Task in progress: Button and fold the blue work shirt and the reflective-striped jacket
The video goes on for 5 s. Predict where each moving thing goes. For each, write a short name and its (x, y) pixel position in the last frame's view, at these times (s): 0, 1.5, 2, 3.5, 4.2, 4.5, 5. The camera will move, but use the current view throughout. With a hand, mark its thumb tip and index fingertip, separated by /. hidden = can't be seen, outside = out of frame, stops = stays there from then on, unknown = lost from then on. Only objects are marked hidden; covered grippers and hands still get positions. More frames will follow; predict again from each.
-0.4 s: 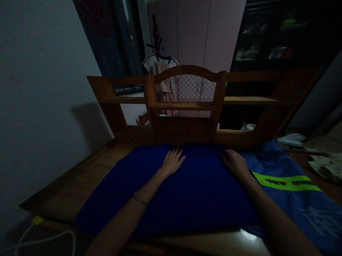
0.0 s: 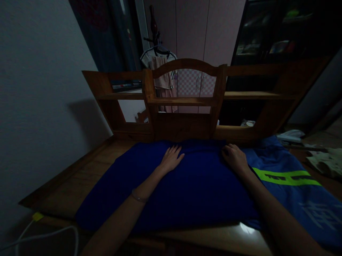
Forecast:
left hand: (184, 155)/(182, 147) (188, 160)/(187, 149) (190, 162)/(195, 154) unknown
right hand: (224, 151)/(224, 151) (221, 151)/(220, 149) (202, 164)/(198, 152) (202, 163)/(199, 154) unknown

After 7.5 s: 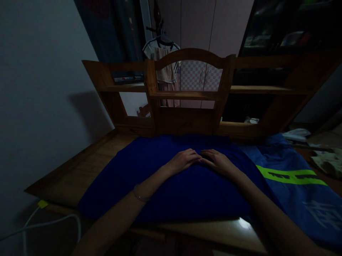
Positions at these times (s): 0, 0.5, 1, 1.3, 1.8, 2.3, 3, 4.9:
dark blue work shirt: (180, 180) (180, 180) (180, 180) (180, 179) (181, 180) (179, 179) (176, 180) (167, 233)
left hand: (199, 162)/(203, 160) (199, 161)/(203, 160) (199, 161)/(202, 162) (192, 153)/(195, 153) (182, 147)/(179, 143) (177, 141)/(173, 139) (183, 145)/(176, 147) (101, 107)/(117, 98)
right hand: (202, 160)/(200, 154) (203, 159)/(200, 155) (201, 161)/(200, 156) (201, 159)/(199, 155) (202, 158)/(199, 156) (200, 178)/(195, 168) (211, 214)/(194, 196) unknown

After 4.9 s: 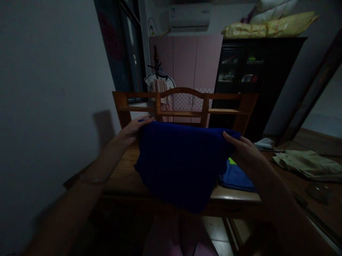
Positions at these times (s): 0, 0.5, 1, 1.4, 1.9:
dark blue work shirt: (184, 164) (168, 149) (166, 132) (166, 164) (175, 180)
left hand: (154, 120)/(153, 116) (140, 103)/(130, 83) (136, 106)/(126, 85) (131, 105)/(120, 92) (161, 155)/(158, 150)

